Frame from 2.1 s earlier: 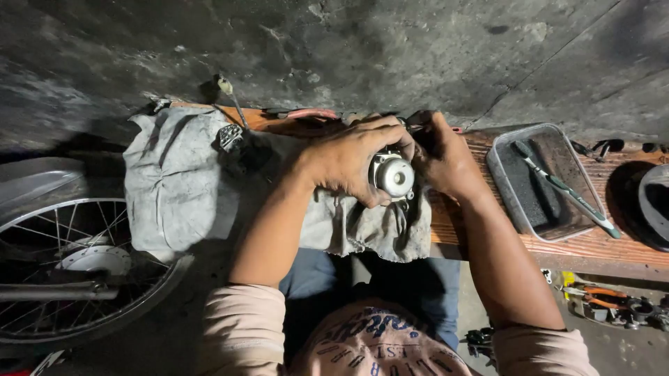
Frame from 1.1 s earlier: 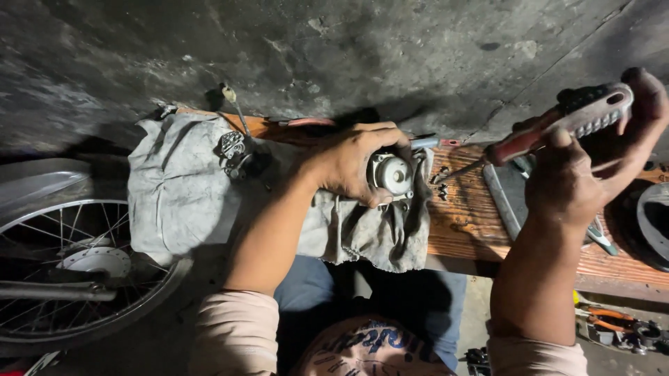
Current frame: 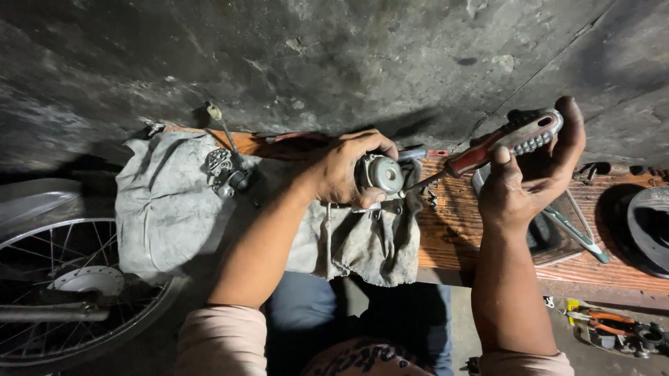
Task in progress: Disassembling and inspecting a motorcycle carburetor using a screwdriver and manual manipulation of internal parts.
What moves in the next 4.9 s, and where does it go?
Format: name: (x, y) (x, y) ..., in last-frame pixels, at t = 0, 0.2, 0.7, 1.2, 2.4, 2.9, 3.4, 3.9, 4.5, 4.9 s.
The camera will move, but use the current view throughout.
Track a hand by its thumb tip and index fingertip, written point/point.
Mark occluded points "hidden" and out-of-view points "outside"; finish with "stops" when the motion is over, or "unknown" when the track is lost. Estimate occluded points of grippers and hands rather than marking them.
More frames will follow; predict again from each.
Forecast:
right hand: (506, 153)/(569, 106) (504, 154)/(569, 107) (499, 167)/(584, 133) (522, 156)/(573, 124) (517, 161)/(562, 119) (512, 165)/(562, 128) (529, 162)/(570, 138) (512, 171)/(575, 128) (517, 158)/(569, 119) (522, 177)/(574, 127)

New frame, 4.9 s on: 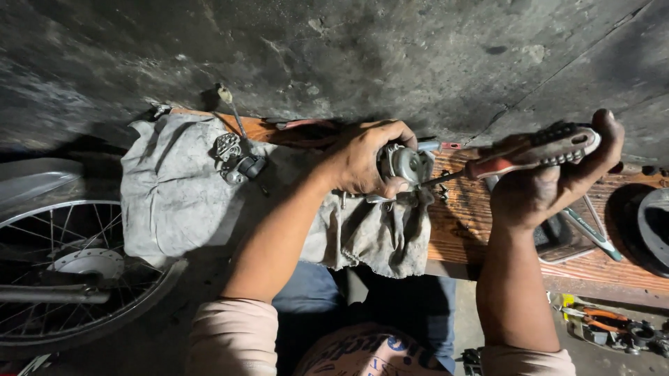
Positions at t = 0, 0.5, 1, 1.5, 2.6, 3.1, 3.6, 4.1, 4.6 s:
right hand: (549, 172)/(607, 121) (530, 169)/(607, 129) (535, 172)/(612, 131) (539, 164)/(608, 123) (544, 168)/(609, 119) (549, 172)/(609, 136) (539, 173)/(607, 130) (547, 164)/(611, 124) (558, 173)/(610, 130)

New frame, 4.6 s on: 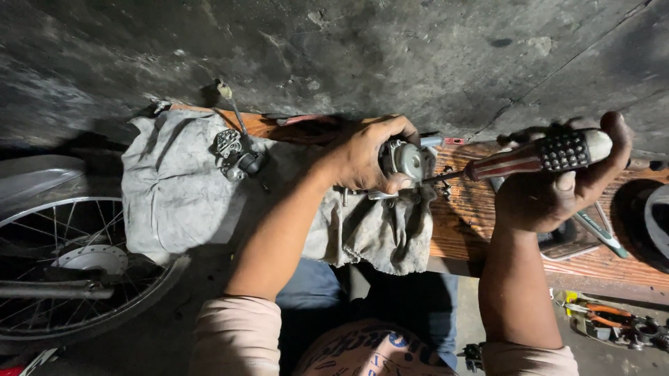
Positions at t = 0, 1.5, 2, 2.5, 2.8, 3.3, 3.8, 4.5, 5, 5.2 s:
metal carburetor with round cap: (403, 162) (404, 161) (404, 161) (402, 162) (402, 163) (407, 174) (407, 173) (410, 174) stops
screwdriver with red-striped studded handle: (514, 161) (513, 159) (514, 164) (512, 161) (513, 163) (540, 149) (513, 151) (520, 140) stops
left hand: (407, 188)/(413, 144) (408, 188)/(413, 144) (408, 187)/(415, 146) (404, 185)/(413, 146) (405, 184)/(411, 145) (411, 197)/(421, 152) (413, 199)/(423, 138) (420, 195)/(419, 145) (427, 196)/(420, 157) (425, 195)/(420, 157)
right hand: (565, 169)/(619, 124) (546, 158)/(614, 119) (543, 166)/(612, 127) (529, 163)/(616, 125) (528, 165)/(616, 127) (579, 155)/(668, 141) (537, 158)/(622, 127) (553, 158)/(647, 116) (560, 145)/(637, 96) (559, 136)/(624, 101)

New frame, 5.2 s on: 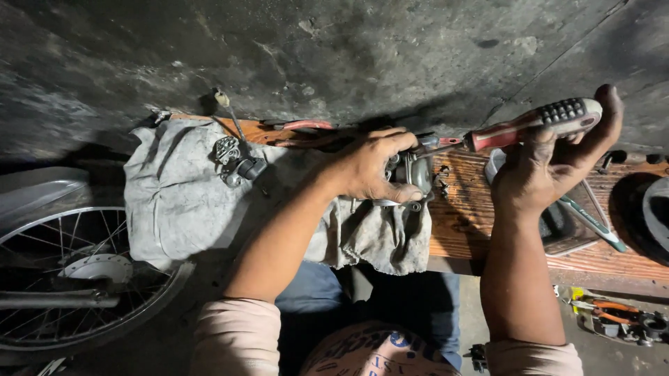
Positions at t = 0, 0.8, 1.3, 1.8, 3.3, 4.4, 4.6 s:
right hand: (547, 134)/(609, 97) (560, 141)/(613, 101) (562, 153)/(629, 109) (574, 156)/(619, 109) (544, 142)/(628, 101) (531, 155)/(613, 107) (534, 152)/(610, 106)

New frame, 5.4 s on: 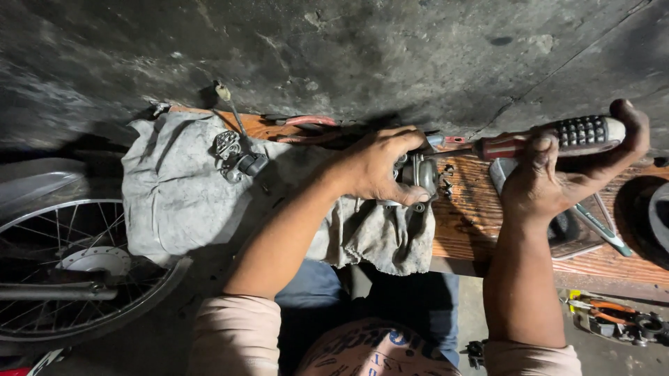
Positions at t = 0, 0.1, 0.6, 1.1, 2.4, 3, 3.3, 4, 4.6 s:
left hand: (425, 196)/(420, 158) (426, 196)/(424, 158) (424, 197)/(430, 149) (427, 196)/(430, 148) (427, 198)/(426, 158) (426, 198)/(427, 154) stops
right hand: (553, 140)/(625, 109) (551, 143)/(628, 112) (547, 150)/(623, 109) (553, 149)/(627, 108) (553, 141)/(607, 108) (549, 141)/(620, 106) (557, 150)/(628, 106) (542, 148)/(617, 100) (558, 141)/(632, 108)

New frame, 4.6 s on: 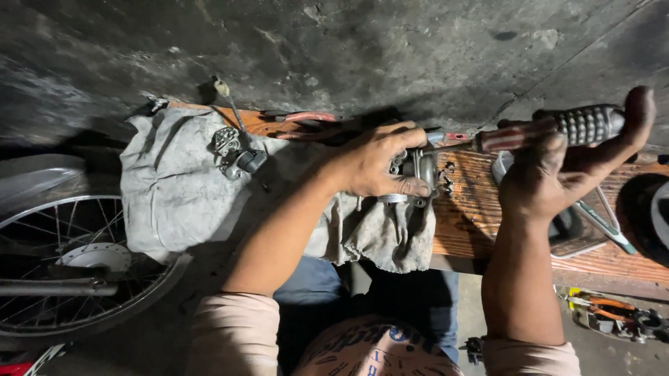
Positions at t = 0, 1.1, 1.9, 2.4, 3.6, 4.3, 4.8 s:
right hand: (563, 138)/(639, 104) (559, 144)/(644, 95) (557, 141)/(628, 97) (564, 144)/(628, 97) (554, 135)/(606, 106) (547, 140)/(605, 103) (552, 135)/(623, 115)

